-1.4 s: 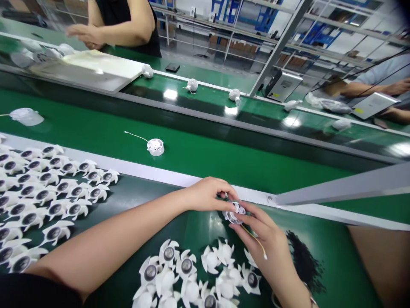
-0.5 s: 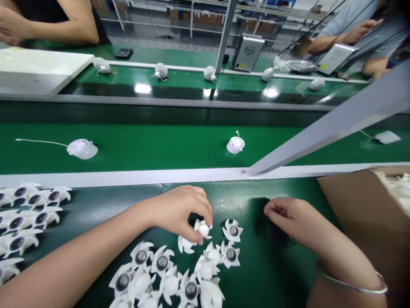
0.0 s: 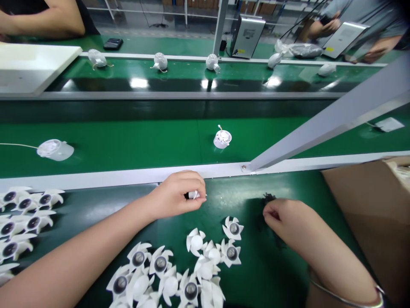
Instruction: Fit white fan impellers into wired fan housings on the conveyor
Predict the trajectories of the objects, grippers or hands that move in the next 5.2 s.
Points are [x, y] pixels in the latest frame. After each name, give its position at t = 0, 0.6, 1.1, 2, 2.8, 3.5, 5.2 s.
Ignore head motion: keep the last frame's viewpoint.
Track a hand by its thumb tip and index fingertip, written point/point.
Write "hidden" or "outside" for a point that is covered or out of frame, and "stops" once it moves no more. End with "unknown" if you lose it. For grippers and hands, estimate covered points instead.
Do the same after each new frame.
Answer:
white fan impeller: [195, 195] [198, 197] [201, 198] [198, 200] [200, 200] [200, 201] [198, 205]
left hand: [204, 200]/[203, 203] [205, 204]/[206, 196] [203, 212]/[210, 194] [198, 212]/[198, 196] [200, 218]/[198, 195] [200, 222]/[197, 196] [203, 226]/[198, 200]

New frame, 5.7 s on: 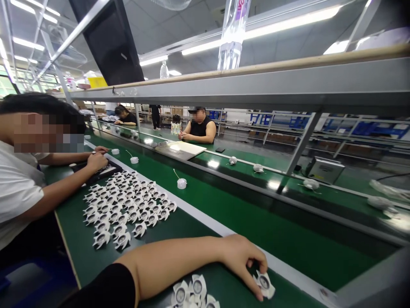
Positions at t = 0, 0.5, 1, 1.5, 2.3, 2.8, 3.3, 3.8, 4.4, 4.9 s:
white wired fan housing: hidden [353, 296] [271, 275] [200, 192] stops
white fan impeller: outside outside outside outside outside [281, 305] stops
left hand: outside/[262, 275] [269, 272]/[267, 257] [270, 273]/[267, 261] [284, 296]/[293, 302] outside/[287, 305] [274, 307]/[285, 302] outside/[284, 303] outside/[285, 304] stops

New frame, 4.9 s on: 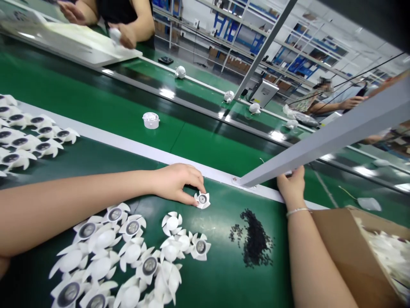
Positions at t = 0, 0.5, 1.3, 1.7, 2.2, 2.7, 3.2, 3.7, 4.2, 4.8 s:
white wired fan housing: hidden [295, 194] [201, 197] [203, 203] [217, 192] [224, 158] stops
white fan impeller: hidden hidden hidden hidden hidden hidden hidden [181, 194] [200, 184] [197, 187]
small pile of white fan impellers: [128, 257] [128, 257] [128, 257] [128, 257] [128, 257] [137, 262] [160, 230] stops
left hand: [198, 206]/[206, 197] [199, 200]/[210, 184] [205, 195]/[208, 182] [204, 196]/[206, 178] [189, 218]/[191, 174] outside/[128, 250] [176, 222]/[180, 186] [179, 199]/[185, 197] [199, 187]/[201, 189] [196, 194]/[205, 183]

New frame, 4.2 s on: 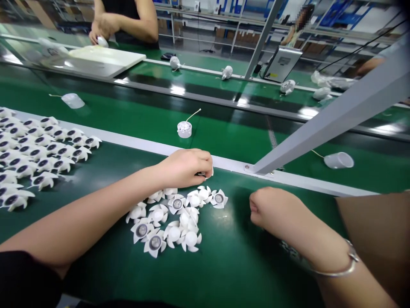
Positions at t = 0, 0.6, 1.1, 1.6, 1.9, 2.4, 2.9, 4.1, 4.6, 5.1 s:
white wired fan housing: [338, 160] [338, 160] [338, 160] [338, 160] [338, 160] [278, 150] [272, 168] [229, 149] stops
white fan impeller: hidden hidden hidden hidden hidden hidden [180, 178] [182, 172] [190, 172] [197, 177]
left hand: [205, 176]/[208, 178] [204, 183]/[212, 172] [200, 182]/[206, 177] [202, 184]/[204, 178] [202, 184]/[211, 173] [201, 185]/[212, 171] [209, 166]/[214, 161] [183, 180]/[190, 166] [192, 180]/[198, 176] [202, 182]/[202, 183]
right hand: [265, 212]/[263, 217] [230, 185]/[228, 188] [209, 177]/[209, 182] [208, 173]/[208, 179] [227, 183]/[232, 192] [268, 157]/[262, 143] [248, 178]/[245, 166] [245, 168]/[240, 153] [266, 211]/[269, 220] [265, 210]/[255, 215]

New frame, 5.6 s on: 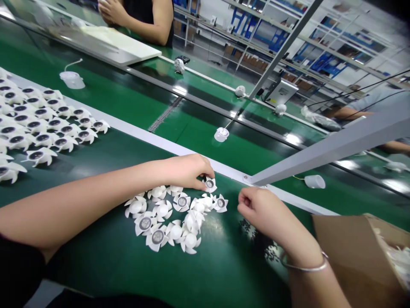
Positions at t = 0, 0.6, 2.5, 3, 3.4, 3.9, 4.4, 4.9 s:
white wired fan housing: [315, 181] [315, 181] [248, 177] [211, 177] [211, 181] [184, 124] stops
white fan impeller: [182, 202] [182, 202] [182, 202] [182, 202] [182, 202] [191, 194] [200, 187] [201, 187]
left hand: [208, 190]/[216, 180] [208, 193]/[212, 189] [220, 170]/[218, 169] [217, 174]/[213, 167] [211, 176]/[210, 167] [194, 198]/[198, 188] [203, 188]/[199, 183] [192, 195]/[202, 185]
right hand: [245, 205]/[245, 211] [217, 190]/[216, 195] [246, 186]/[261, 172] [215, 187]/[214, 180] [214, 191]/[214, 184] [261, 207]/[259, 206] [253, 227]/[254, 228] [235, 197]/[236, 202]

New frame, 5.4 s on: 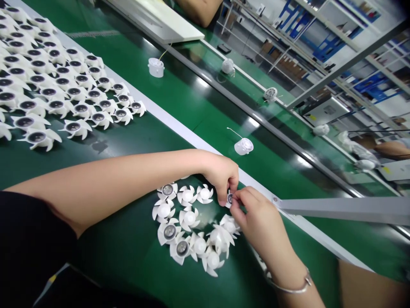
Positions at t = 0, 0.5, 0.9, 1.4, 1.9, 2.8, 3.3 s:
left hand: [225, 207]/[231, 201] [225, 208]/[233, 201] [226, 206]/[233, 196] [232, 205]/[233, 194] stops
right hand: [235, 200]/[236, 204] [237, 211]/[231, 206] unknown

